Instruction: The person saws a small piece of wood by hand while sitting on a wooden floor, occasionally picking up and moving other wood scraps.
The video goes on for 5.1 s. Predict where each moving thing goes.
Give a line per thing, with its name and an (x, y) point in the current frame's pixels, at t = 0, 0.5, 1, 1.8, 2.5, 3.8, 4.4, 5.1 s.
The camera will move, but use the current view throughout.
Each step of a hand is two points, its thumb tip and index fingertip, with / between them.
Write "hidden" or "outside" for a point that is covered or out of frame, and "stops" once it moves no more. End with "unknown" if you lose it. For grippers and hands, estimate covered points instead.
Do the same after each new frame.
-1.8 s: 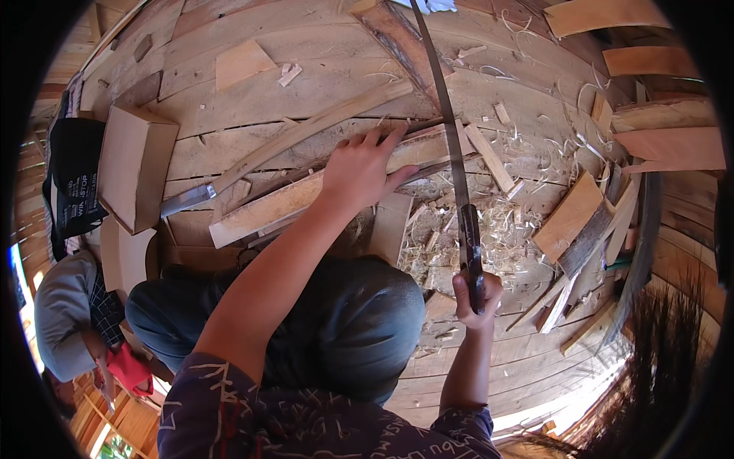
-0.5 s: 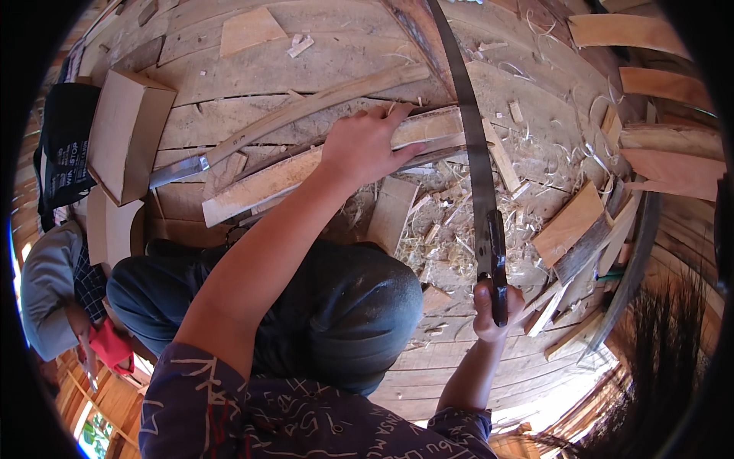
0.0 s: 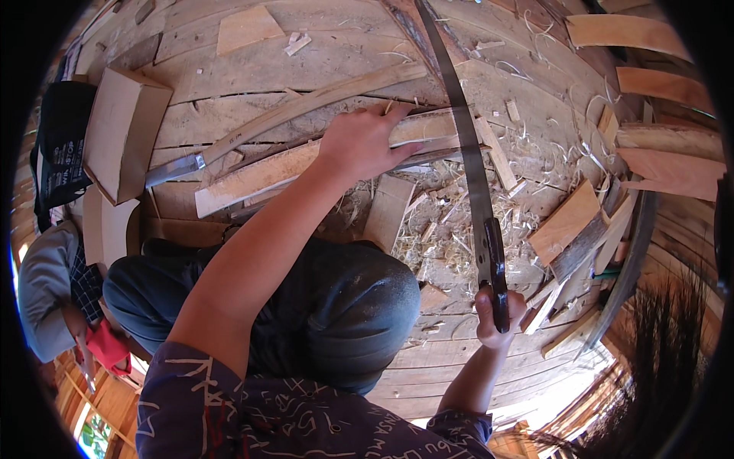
hand saw with dark handle: (474, 163) (474, 163) (479, 178) (480, 173) (490, 178) (477, 179) (475, 182) (474, 210)
left hand: (414, 144)/(407, 106) (413, 140)/(400, 106) (413, 143)/(398, 108) (412, 140)/(394, 108) (416, 148)/(401, 110) (418, 142)/(399, 110) (410, 129)/(386, 100) (415, 156)/(395, 125)
right hand: (475, 292)/(480, 305) (482, 288)/(491, 310) (474, 306)/(482, 318) (480, 294)/(487, 312) (481, 301)/(484, 313) (468, 298)/(474, 314) (468, 300)/(476, 313) (453, 334)/(459, 346)

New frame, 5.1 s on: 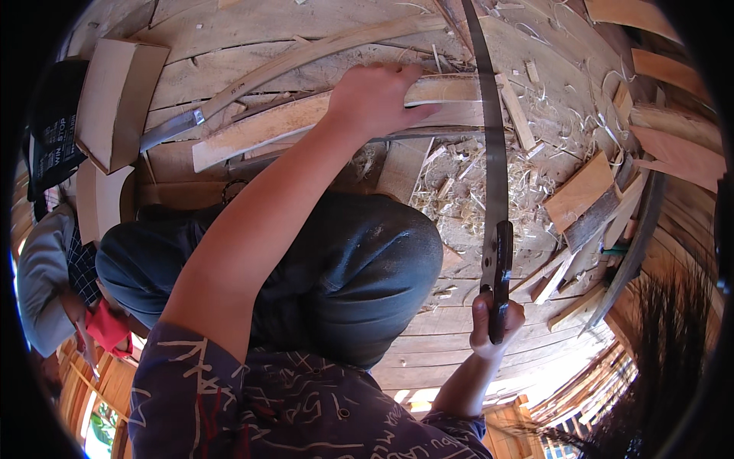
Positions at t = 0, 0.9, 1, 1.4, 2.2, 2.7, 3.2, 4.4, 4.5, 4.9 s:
hand saw with dark handle: (497, 166) (469, 172) (460, 170) (461, 153) (460, 170) (453, 177) (461, 167) (444, 152) stops
long pale wooden plank with bark edge: (315, 111) (282, 131) (279, 134) (267, 122) (261, 160) (263, 157) (272, 155) (265, 159) stops
left hand: (435, 106)/(412, 74) (400, 102)/(371, 73) (388, 103)/(363, 77) (386, 99)/(366, 73) (374, 124)/(351, 101) (360, 133)/(343, 101) (392, 124)/(373, 75) (390, 123)/(363, 78) stops
right hand: (473, 299)/(478, 311) (458, 307)/(467, 322) (448, 306)/(463, 324) (458, 295)/(464, 313) (460, 293)/(460, 306) (451, 299)/(454, 312) (466, 320)/(468, 324) (470, 303)/(479, 312) (470, 304)/(480, 313) (470, 293)/(482, 304)

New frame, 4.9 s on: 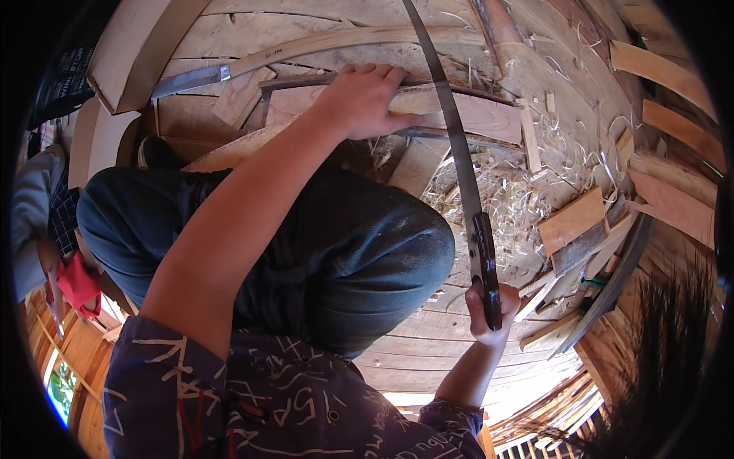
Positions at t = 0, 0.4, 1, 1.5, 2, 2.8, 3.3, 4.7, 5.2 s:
hand saw with dark handle: (461, 155) (472, 192) (467, 203) (460, 165) (470, 185) (487, 199) (476, 171) (477, 177) (483, 178)
long pale wooden plank with bark edge: (281, 132) (273, 130) (270, 128) (265, 129) (266, 127) (261, 128) (268, 131) stops
right hand: (466, 295)/(475, 307) (471, 334)/(477, 339) (460, 342)/(473, 350) (460, 288)/(476, 303) (465, 307)/(475, 317) (486, 338)/(490, 345) (475, 300)/(482, 310) (479, 308)/(486, 318) (480, 313)/(487, 320)

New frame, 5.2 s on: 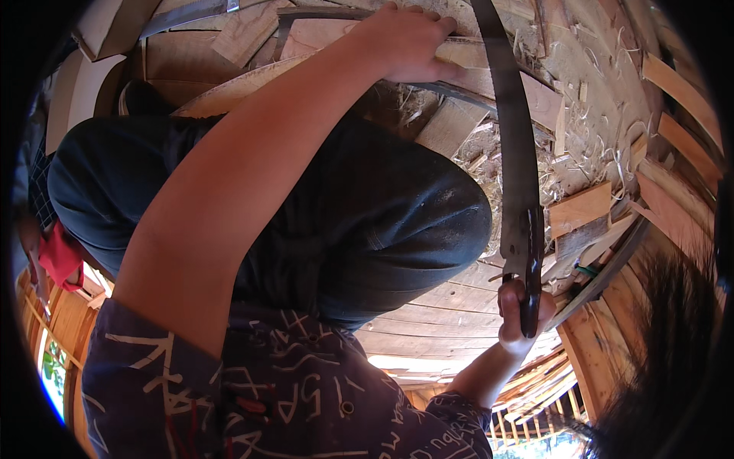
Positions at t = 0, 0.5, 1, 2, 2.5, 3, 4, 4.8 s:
hand saw with dark handle: (518, 155) (511, 154) (518, 132) (525, 178) (523, 108) (526, 186) (519, 179) (519, 108)
long pale wooden plank with bark edge: (281, 69) (280, 65) (274, 69) (263, 67) (273, 69) (261, 68) (250, 69) (276, 68)
right hand: (499, 295)/(504, 301) (498, 291)/(503, 304) (509, 266)/(513, 274) (518, 329)/(517, 327) (524, 224)/(526, 240) (513, 340)/(521, 342) (513, 324)/(509, 319) (513, 223)/(522, 244)

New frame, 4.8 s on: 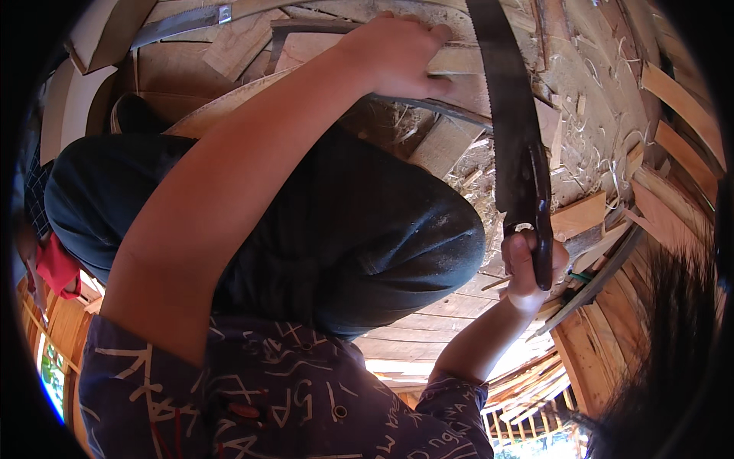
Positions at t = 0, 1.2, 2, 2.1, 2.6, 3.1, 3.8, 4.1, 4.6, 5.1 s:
hand saw with dark handle: (515, 126) (519, 148) (522, 206) (524, 186) (519, 153) (516, 167) (531, 202) (523, 199) (518, 151) (523, 206)
long pale wooden plank with bark edge: (270, 83) (269, 82) (247, 83) (234, 85) (260, 80) (247, 83) (217, 97) (450, 49) (452, 44) (447, 43)
left hand: (448, 84)/(443, 32) (444, 76)/(438, 35) (442, 70)/(432, 23) (442, 71)/(432, 24) (441, 69)/(436, 27) (441, 70)/(433, 25) (445, 67)/(440, 22) (437, 61)/(428, 18) (448, 66)/(434, 19) (437, 60)/(427, 18)
right hand: (505, 242)/(513, 261) (506, 286)/(515, 294) (506, 340)/(509, 342) (514, 318)/(514, 324) (512, 283)/(516, 290) (500, 289)/(506, 299) (517, 357)/(522, 354) (517, 333)/(517, 331) (509, 234)/(514, 256) (511, 351)/(510, 350)

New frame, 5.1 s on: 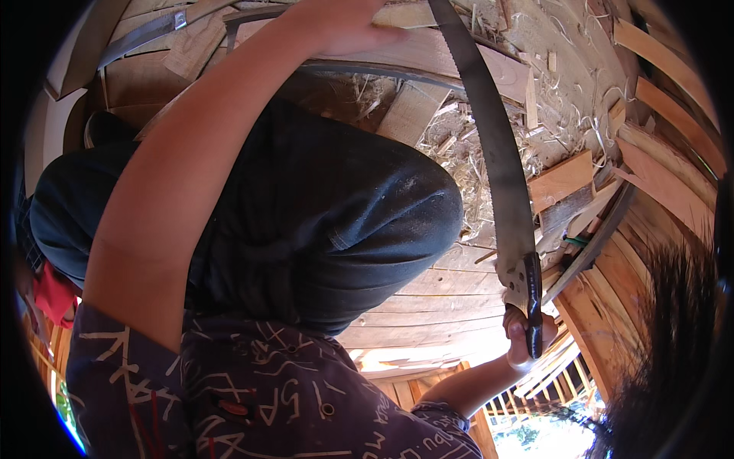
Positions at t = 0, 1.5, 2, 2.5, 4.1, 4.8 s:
hand saw with dark handle: (505, 172) (497, 147) (504, 150) (490, 124) (485, 88) (503, 156)
long pale wooden plank with bark edge: (405, 15) (203, 79) (210, 79) (220, 72) (192, 84) hidden
right hand: (510, 325)/(510, 324) (505, 302)/(504, 300) (521, 305)/(519, 305) (497, 268)/(495, 273) (498, 172)/(507, 201) (518, 299)/(519, 306)

